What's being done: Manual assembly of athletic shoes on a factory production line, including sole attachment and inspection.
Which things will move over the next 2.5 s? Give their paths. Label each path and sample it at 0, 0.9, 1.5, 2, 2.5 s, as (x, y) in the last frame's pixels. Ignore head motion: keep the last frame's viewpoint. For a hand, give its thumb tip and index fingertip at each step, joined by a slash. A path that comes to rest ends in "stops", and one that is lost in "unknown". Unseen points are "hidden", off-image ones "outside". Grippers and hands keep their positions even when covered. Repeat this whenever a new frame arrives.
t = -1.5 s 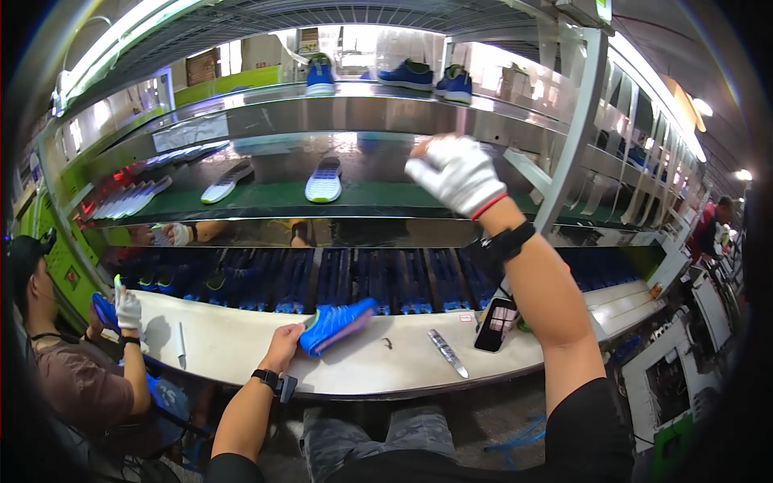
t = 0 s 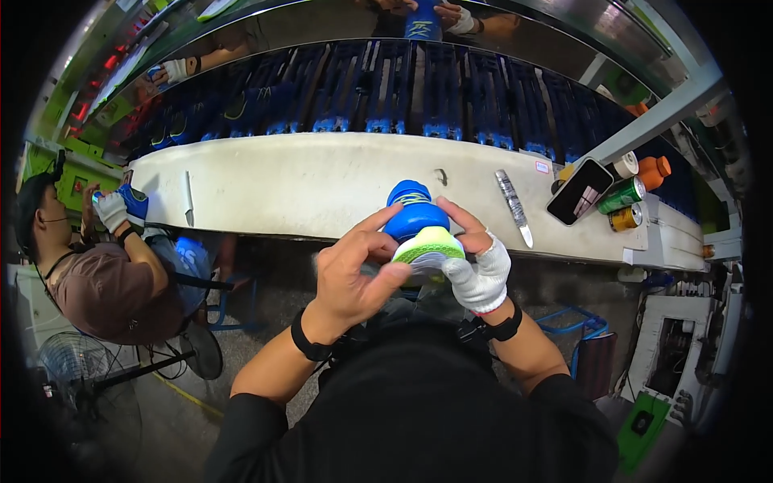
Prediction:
blue athletic shoe upper: (415, 215) (417, 225) (373, 225) (357, 234) (433, 224)
white and lime-green shoe sole: (428, 252) (402, 211) (396, 234) (394, 238) (442, 232)
left hand: (407, 255)/(394, 240) (414, 264)/(385, 254) (382, 282)/(361, 197) (352, 265)/(332, 223) (422, 266)/(411, 229)
right hand: (441, 266)/(446, 248) (425, 268)/(449, 255) (380, 273)/(394, 249) (393, 265)/(410, 251) (426, 297)/(453, 216)

